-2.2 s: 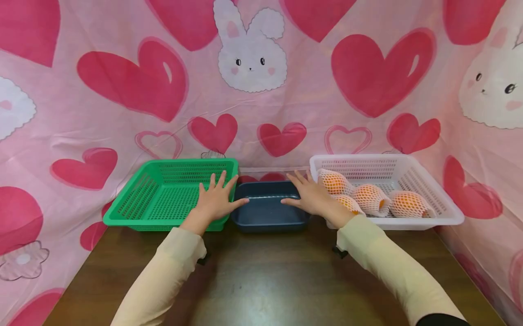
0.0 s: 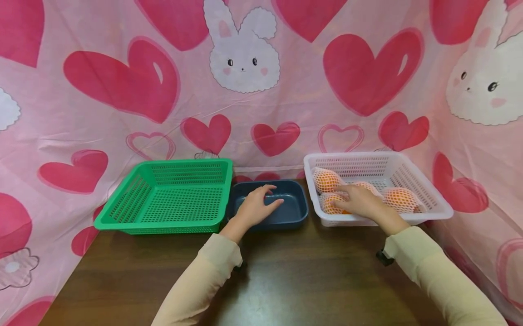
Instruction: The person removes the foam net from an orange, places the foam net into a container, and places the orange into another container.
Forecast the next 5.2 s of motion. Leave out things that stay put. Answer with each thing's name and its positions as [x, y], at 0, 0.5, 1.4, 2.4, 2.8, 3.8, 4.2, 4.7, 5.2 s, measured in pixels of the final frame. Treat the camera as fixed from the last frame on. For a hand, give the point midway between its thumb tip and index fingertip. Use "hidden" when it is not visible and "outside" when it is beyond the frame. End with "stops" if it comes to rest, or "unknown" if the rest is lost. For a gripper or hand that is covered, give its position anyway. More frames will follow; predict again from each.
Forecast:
left hand: [280, 195] [296, 196] [313, 199] [318, 201] [317, 202] [317, 204] [317, 204] [315, 204] [308, 206]
right hand: [334, 197] [332, 199] [329, 201] [329, 204] [330, 204] [331, 199] [330, 196] [327, 195] [320, 196]

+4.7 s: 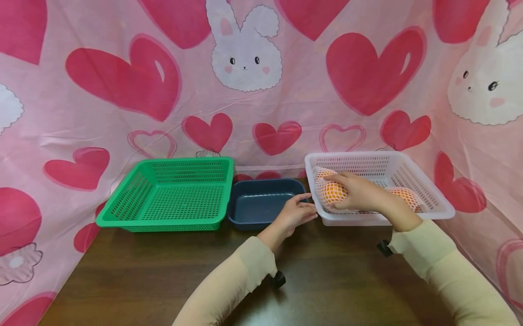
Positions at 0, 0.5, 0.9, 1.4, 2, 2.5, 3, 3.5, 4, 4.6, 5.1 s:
orange: [334, 194] [329, 196] [323, 196] [313, 206] [305, 219] [296, 232] [288, 243] [279, 251] [273, 253] stops
white foam net: [333, 195] [328, 196] [320, 196] [311, 206] [303, 220] [294, 232] [286, 243] [278, 251] [272, 253] stops
left hand: [316, 203] [310, 205] [304, 208] [294, 209] [282, 217] [272, 229] [264, 237] [259, 238] [261, 241] [262, 247] [261, 246]
right hand: [328, 194] [321, 195] [315, 195] [306, 204] [297, 218] [288, 231] [281, 243] [274, 251] [266, 252] stops

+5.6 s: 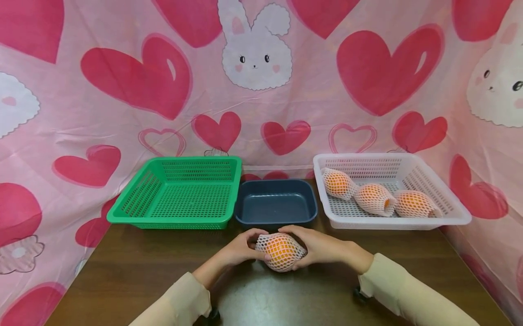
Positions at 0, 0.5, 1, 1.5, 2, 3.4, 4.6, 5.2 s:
orange: [280, 251] [274, 250] [273, 251] [270, 252] [270, 253] [270, 252] [269, 257] [266, 256]
white foam net: [280, 252] [275, 250] [275, 251] [274, 252] [272, 251] [272, 251] [271, 253] [267, 252]
right hand: [285, 252] [284, 249] [280, 251] [282, 252] [282, 249] [280, 248] [273, 246] [276, 249]

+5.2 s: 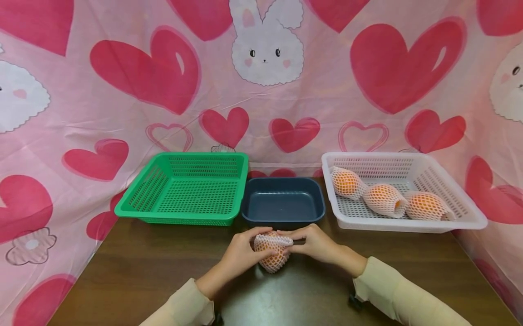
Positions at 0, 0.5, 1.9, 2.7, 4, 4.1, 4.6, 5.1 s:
left hand: [275, 242] [272, 244] [269, 244] [263, 240] [267, 243] stops

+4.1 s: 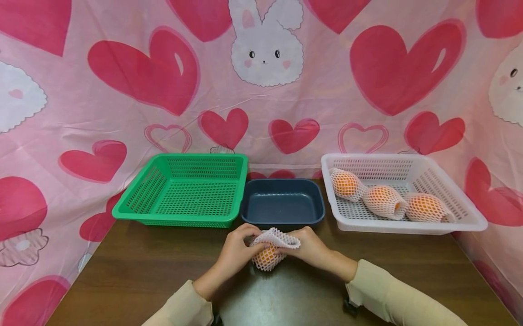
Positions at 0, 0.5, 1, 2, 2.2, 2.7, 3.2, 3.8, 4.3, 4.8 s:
white foam net: [272, 248] [272, 246] [271, 244] [272, 241] [274, 241] [275, 235] [277, 229] [281, 213] [279, 201] [276, 199]
right hand: [277, 251] [274, 246] [277, 243] [279, 234] [281, 233] [282, 230] [286, 220] [293, 206] [292, 196] [288, 193]

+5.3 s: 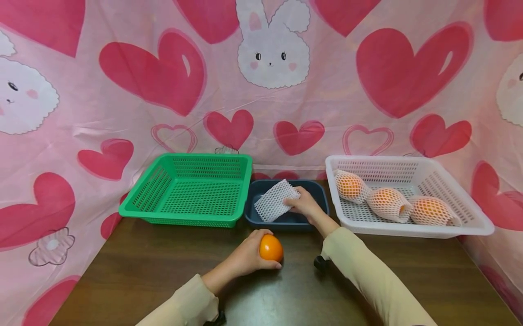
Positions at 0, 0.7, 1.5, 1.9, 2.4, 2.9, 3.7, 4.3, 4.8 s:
orange: [271, 249] [271, 249] [271, 250] [273, 250] [272, 250] [270, 251] [258, 239] [242, 227] [226, 214]
left hand: [277, 251] [276, 251] [278, 252] [279, 252] [279, 253] [277, 253] [265, 241] [248, 227] [232, 213]
right hand: [287, 198] [289, 204] [291, 207] [293, 208] [293, 204] [290, 202] [272, 201] [251, 204] [244, 204]

